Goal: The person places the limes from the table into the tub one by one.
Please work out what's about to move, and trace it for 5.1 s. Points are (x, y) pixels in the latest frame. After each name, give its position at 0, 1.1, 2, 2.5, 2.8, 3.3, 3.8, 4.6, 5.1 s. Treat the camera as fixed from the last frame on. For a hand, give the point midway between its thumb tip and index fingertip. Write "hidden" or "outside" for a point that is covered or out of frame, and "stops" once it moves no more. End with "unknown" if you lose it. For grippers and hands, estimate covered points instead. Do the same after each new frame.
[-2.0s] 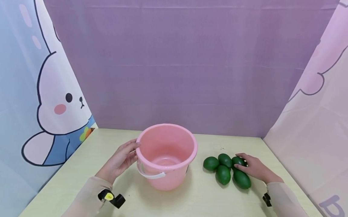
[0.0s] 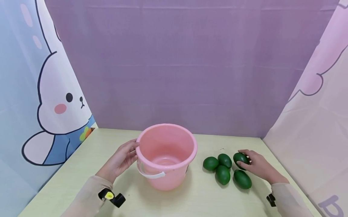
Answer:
green lime: (241, 160) (238, 157) (229, 152) (225, 150) (224, 149) (222, 147) (220, 146) (217, 142) (213, 139)
right hand: (237, 157) (233, 155) (226, 151) (222, 149) (221, 149) (219, 147) (218, 145) (214, 142) (210, 140)

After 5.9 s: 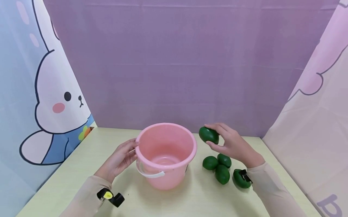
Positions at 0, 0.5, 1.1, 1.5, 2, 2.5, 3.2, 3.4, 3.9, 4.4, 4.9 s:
green lime: (209, 136) (205, 134) (199, 133) (193, 134) (189, 132) (185, 131) (182, 136) (181, 146) (168, 164) hidden hidden
right hand: (206, 136) (201, 134) (196, 134) (189, 135) (185, 132) (180, 132) (178, 137) (178, 137) (181, 139) (184, 141) (191, 142)

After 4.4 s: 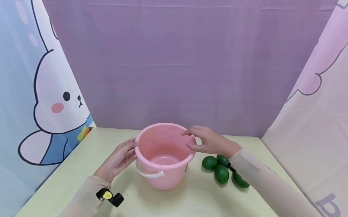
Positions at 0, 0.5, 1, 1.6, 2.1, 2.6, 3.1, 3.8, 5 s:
right hand: (183, 142) (190, 142) (195, 144) (203, 147) (208, 150) (212, 153) (217, 155) (221, 160) (228, 167)

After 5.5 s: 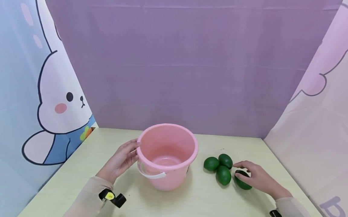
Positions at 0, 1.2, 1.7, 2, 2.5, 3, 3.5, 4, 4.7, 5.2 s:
green lime: (243, 180) (243, 179) (243, 179) (243, 179) (243, 179) (243, 179) (242, 177) (242, 176) (241, 173) (241, 172)
right hand: (233, 171) (235, 177) (236, 180) (236, 180) (236, 180) (236, 180) (236, 179) (236, 177) (235, 175) (234, 173)

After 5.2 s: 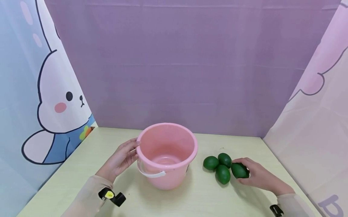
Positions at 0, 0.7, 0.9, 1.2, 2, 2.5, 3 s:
green lime: (240, 171) (239, 168) (238, 167) (237, 166) (233, 162) (231, 159) (228, 156)
right hand: (234, 172) (232, 170) (231, 168) (231, 167) (228, 163) (225, 160) (222, 158)

